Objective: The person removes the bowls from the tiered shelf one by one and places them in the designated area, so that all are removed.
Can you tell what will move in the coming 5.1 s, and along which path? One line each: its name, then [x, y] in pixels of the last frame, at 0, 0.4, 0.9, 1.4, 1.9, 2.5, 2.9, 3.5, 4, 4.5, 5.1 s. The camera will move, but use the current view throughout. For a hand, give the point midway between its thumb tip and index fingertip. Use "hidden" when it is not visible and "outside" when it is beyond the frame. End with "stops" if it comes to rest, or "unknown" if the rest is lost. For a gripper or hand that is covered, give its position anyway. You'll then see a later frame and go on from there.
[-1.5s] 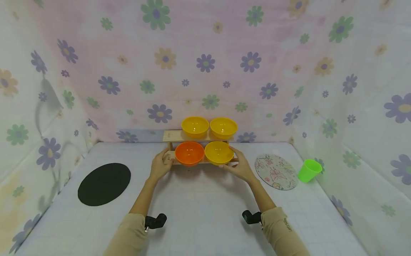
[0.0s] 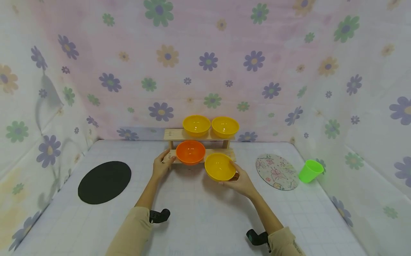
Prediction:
yellow plastic bowl: [220, 167] [206, 181] [186, 185] [183, 186] stops
orange plastic bowl: [191, 152] [191, 152] [191, 152] [191, 152] [191, 152] [191, 152] [191, 152] [192, 152] [198, 156] [209, 165] [214, 178]
right hand: [229, 171] [215, 185] [197, 188] [193, 188] [204, 179] [212, 155] [205, 151] [198, 155] [205, 158] [216, 167] [221, 181]

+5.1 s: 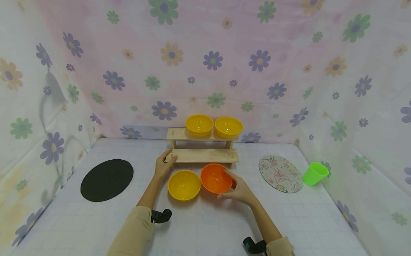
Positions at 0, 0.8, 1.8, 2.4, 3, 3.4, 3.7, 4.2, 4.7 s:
yellow plastic bowl: [229, 128] [229, 128] [229, 128] [229, 128] [228, 128] [228, 129] [231, 134] [238, 147] [244, 161]
right hand: [224, 182] [224, 187] [236, 160] [240, 133] [235, 130] [237, 131] [240, 136] [246, 150] [252, 165]

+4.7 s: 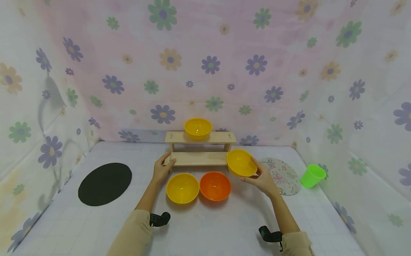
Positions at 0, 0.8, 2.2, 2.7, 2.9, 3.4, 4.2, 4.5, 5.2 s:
yellow plastic bowl: [242, 164] [247, 181] [242, 183] stops
yellow plastic bowl: [198, 129] [198, 129] [198, 129] [198, 129] [198, 129] [198, 129] [201, 130] [206, 136] [228, 155]
right hand: [250, 167] [255, 185] [242, 154] [220, 134] [214, 130] [207, 130] [210, 133] [216, 138] [238, 158]

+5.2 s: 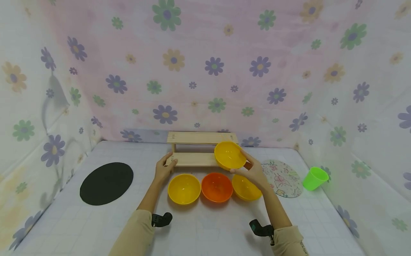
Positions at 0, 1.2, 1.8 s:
yellow plastic bowl: [230, 156] [281, 192] [281, 202]
right hand: [240, 159] [292, 197] [293, 207]

